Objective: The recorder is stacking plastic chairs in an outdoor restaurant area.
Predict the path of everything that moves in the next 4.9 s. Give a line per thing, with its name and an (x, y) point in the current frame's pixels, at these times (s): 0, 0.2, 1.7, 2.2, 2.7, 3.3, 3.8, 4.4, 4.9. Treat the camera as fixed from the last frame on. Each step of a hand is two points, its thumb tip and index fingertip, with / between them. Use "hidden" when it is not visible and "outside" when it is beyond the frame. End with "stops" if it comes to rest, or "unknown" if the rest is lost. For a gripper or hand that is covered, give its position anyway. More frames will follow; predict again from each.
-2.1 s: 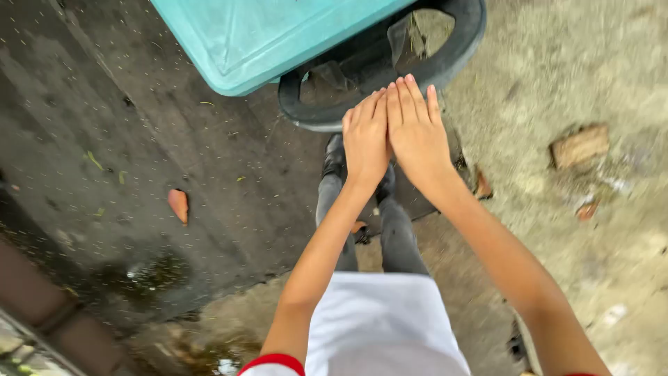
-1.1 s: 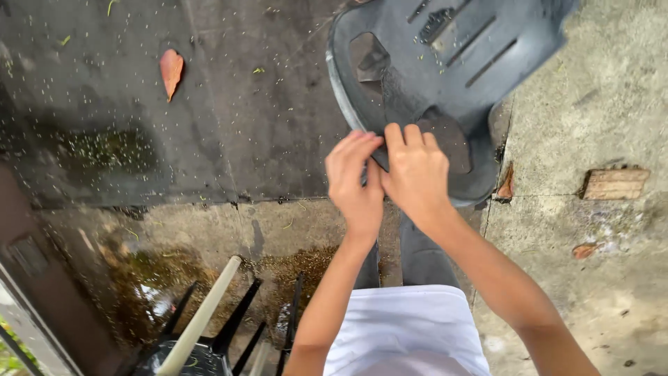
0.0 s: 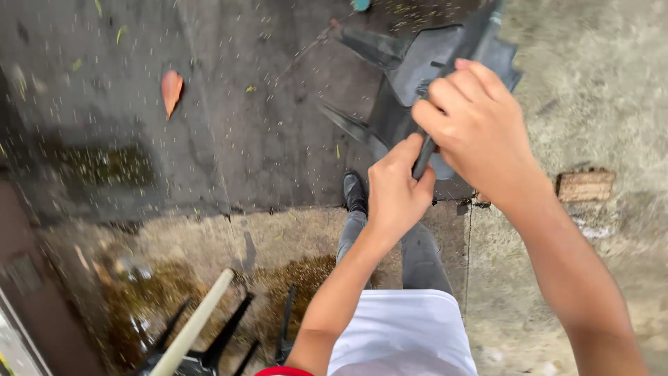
matte dark gray plastic chair: (433, 84) (540, 117) hidden hidden hidden hidden hidden hidden hidden
left hand: (425, 167)/(419, 151) (542, 197)/(557, 191) unknown
right hand: (437, 126)/(430, 120) (569, 189)/(587, 175) unknown

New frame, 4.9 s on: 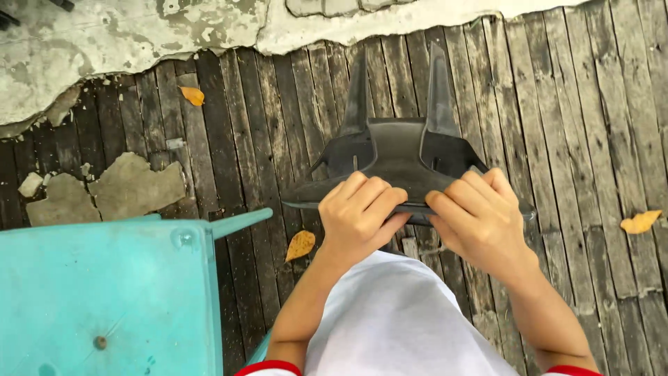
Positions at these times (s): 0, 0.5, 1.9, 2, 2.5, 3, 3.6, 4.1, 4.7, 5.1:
matte dark gray plastic chair: (397, 155) (388, 24) outside outside outside outside outside outside stops
left hand: (407, 211)/(401, 198) outside outside outside outside outside outside outside outside outside
right hand: (433, 210)/(432, 198) outside outside outside outside outside outside outside outside outside

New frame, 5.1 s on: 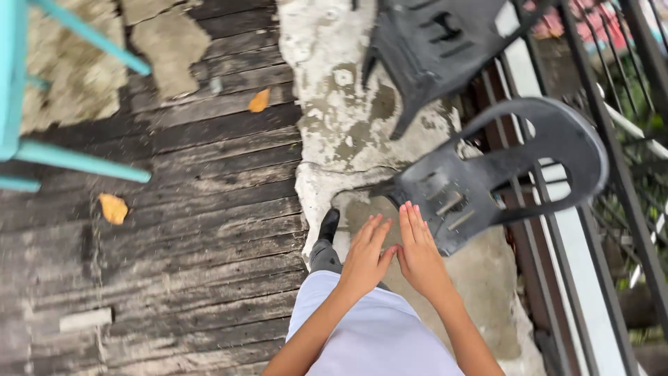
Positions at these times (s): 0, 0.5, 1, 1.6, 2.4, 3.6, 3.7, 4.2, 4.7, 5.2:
left hand: (393, 248)/(389, 221) (222, 250)/(188, 224) (89, 259)/(18, 258) outside outside outside outside outside outside outside
right hand: (400, 246)/(405, 208) (222, 241)/(189, 215) (46, 262)/outside outside outside outside outside outside outside outside

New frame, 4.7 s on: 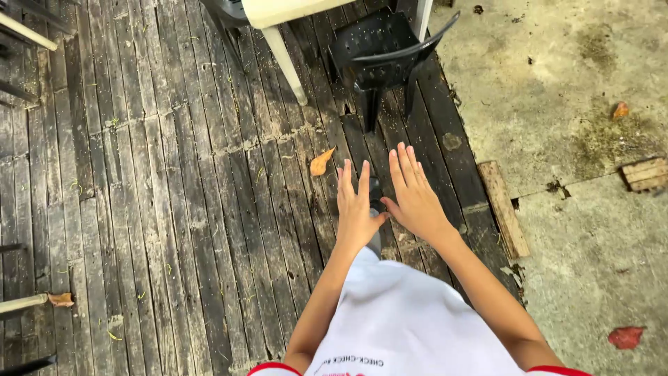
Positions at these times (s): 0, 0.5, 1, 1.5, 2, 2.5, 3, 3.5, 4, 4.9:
glossy black plastic chair: (384, 57) (384, 57) (384, 57) (384, 57) (384, 57) (384, 57) (384, 57) (395, 33) (390, 85) (338, 182)
left hand: (386, 215)/(365, 162) (396, 95)/(388, 38) (396, 79)/(386, 23) (404, 71)/(397, 18) (404, 64)/(396, 24) (401, 59)/(400, 44) (401, 53)/(400, 45) (408, 65)/(406, 52) (400, 129)/(404, 116) (346, 225)/(340, 225)
right hand: (384, 200)/(396, 152) (396, 76)/(399, 27) (394, 56)/(388, 6) (401, 50)/(399, 1) (404, 38)/outside (397, 49)/(398, 30) (398, 51)/(396, 37) (418, 56)/(409, 48) (418, 127)/(409, 117) (337, 226)/(325, 225)

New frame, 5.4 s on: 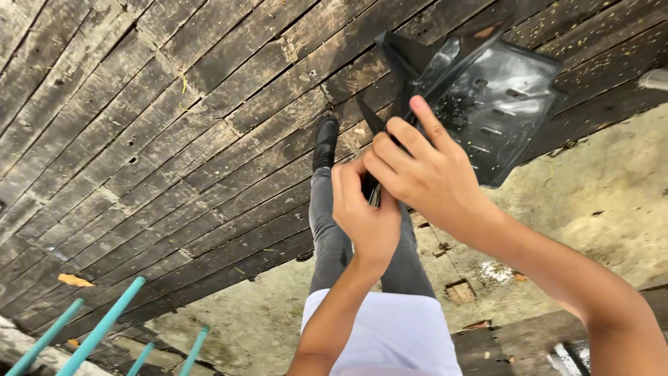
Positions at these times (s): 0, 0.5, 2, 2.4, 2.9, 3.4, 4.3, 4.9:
glossy black plastic chair: (470, 110) (571, 146) outside outside outside outside outside outside
left hand: (384, 173)/(372, 162) (510, 221)/(524, 208) outside outside outside outside outside outside
right hand: (388, 165)/(379, 154) (544, 213)/(545, 205) outside outside outside outside outside outside

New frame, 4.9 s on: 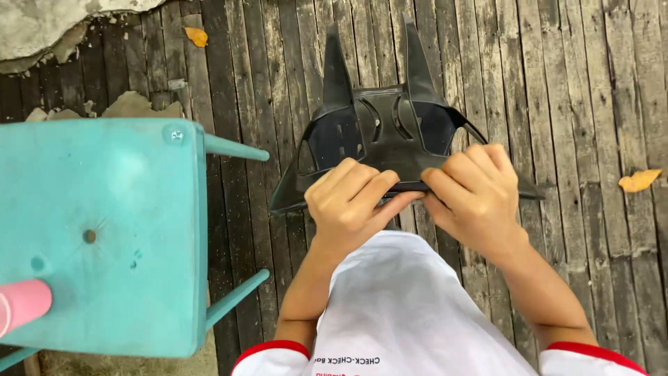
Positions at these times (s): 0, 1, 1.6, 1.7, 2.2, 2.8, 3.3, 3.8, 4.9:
glossy black plastic chair: (388, 136) outside outside outside outside outside outside outside outside
left hand: (416, 192)/(393, 178) outside outside outside outside outside outside outside outside
right hand: (426, 188)/(428, 177) outside outside outside outside outside outside outside outside

